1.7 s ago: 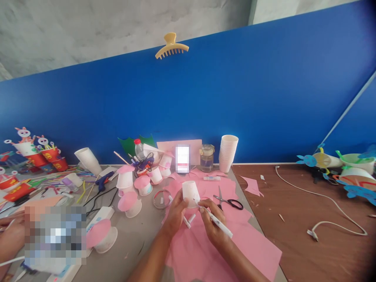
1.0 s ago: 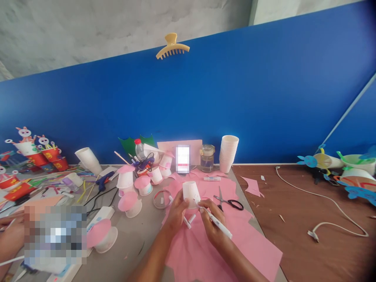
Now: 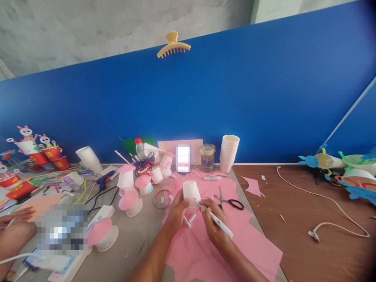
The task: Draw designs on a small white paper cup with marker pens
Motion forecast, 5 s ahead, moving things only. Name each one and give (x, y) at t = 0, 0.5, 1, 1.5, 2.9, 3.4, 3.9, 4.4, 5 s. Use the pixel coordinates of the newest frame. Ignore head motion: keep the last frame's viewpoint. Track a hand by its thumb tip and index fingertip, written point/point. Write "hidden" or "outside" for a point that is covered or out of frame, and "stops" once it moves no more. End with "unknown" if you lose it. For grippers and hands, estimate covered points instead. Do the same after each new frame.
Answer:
white marker pen: (217, 220) (217, 219) (218, 218) (219, 216) (221, 213) (220, 214) stops

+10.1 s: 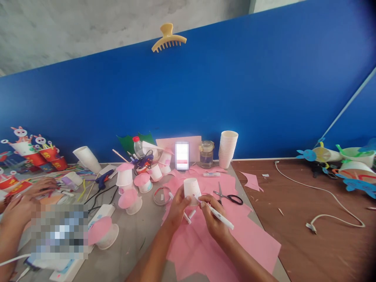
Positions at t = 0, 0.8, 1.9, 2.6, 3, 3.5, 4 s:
left hand: (191, 195)/(191, 185) (191, 196)/(191, 184) (191, 196)/(191, 185) (191, 195)/(190, 183) (191, 195)/(190, 184) (187, 193)/(191, 187) (184, 191)/(189, 184)
right hand: (203, 201)/(199, 202) (204, 201)/(200, 201) (205, 200)/(201, 201) (205, 200)/(201, 200) (205, 201)/(201, 200) (212, 195)/(208, 186) (205, 200)/(203, 192)

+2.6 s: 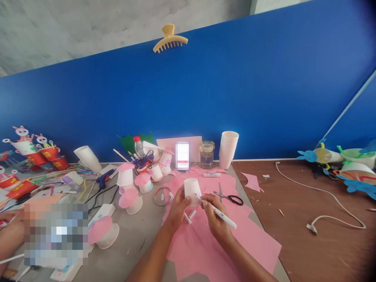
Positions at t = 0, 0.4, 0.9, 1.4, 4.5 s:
white marker pen: (219, 213) (219, 213) (223, 209) (212, 211) (206, 216)
left hand: (191, 195)/(191, 184) (191, 195)/(191, 184) (188, 193)/(191, 187) (184, 191)/(189, 184) (178, 188)/(187, 185)
right hand: (205, 200)/(201, 200) (206, 201)/(201, 201) (212, 195)/(208, 187) (205, 200)/(204, 192) (200, 206)/(198, 197)

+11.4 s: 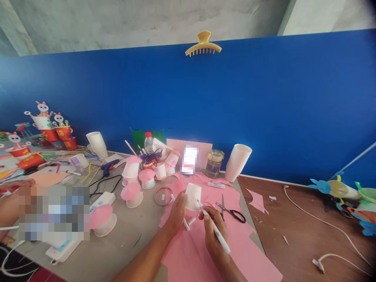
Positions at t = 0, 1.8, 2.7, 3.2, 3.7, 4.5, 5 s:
small white paper cup: (193, 197) (187, 194) (181, 190) (175, 188) (180, 187) (188, 187) (193, 191)
white marker pen: (216, 230) (208, 225) (201, 222) (190, 231) (194, 223) (198, 223) (209, 216)
left hand: (186, 193)/(191, 202) (181, 187)/(188, 192) (173, 188)/(180, 184) (166, 184)/(172, 179) unknown
right hand: (207, 214)/(203, 210) (201, 215)/(202, 205) (200, 216)/(196, 202) (190, 230)/(181, 217) (196, 218)/(188, 211) (203, 221)/(191, 209) (207, 210)/(206, 199)

